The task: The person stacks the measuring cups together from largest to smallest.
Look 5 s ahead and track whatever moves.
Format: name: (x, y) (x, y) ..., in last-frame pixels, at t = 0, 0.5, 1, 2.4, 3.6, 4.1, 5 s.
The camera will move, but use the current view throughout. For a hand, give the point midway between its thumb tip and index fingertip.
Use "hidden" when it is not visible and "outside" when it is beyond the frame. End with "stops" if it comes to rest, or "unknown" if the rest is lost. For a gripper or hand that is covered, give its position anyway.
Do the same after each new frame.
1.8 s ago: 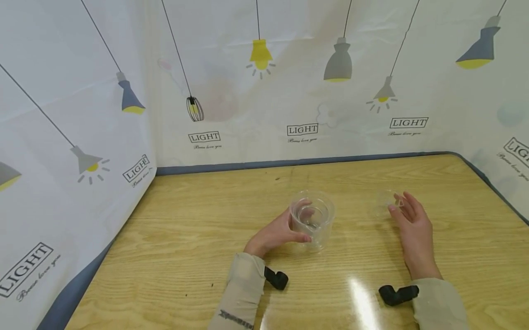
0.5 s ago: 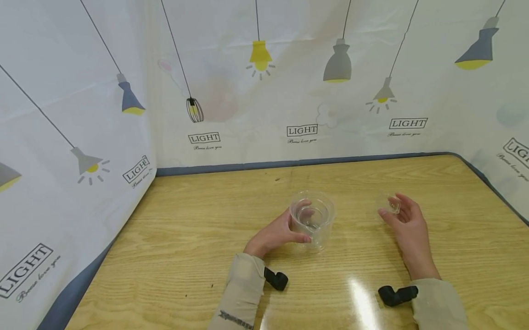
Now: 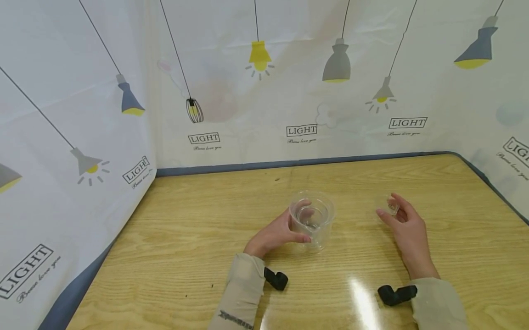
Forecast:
small clear plastic measuring cup: (385, 209) (382, 210) (380, 210) (369, 211) (365, 211) stops
right hand: (382, 198) (377, 200) (375, 200) (364, 201) (360, 201) stops

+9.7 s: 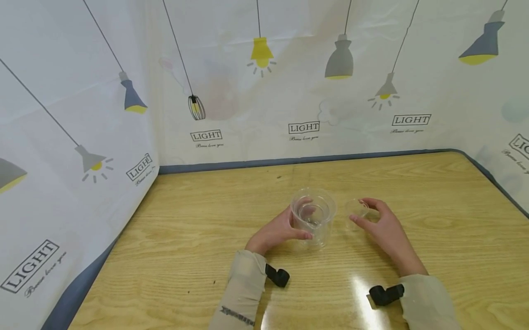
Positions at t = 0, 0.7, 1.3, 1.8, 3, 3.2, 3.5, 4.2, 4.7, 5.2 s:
small clear plastic measuring cup: (357, 211) (358, 208) (358, 205) (358, 202) (354, 204) (354, 202) (354, 200) (355, 197) stops

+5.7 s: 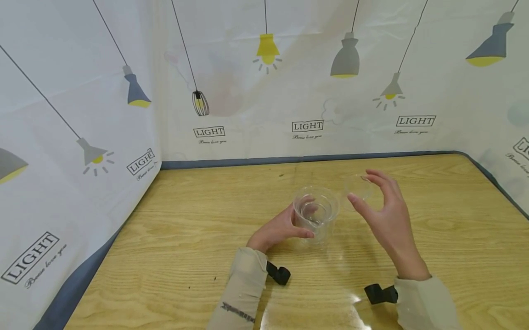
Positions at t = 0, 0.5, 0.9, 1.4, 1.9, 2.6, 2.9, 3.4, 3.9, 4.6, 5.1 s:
small clear plastic measuring cup: (357, 190) (354, 190) (348, 190) (344, 191) (339, 193) (331, 196) (327, 197) (322, 198) (317, 200) stops
right hand: (353, 186) (349, 185) (344, 185) (339, 185) (335, 187) (327, 190) (323, 191) (319, 191) (315, 195) unknown

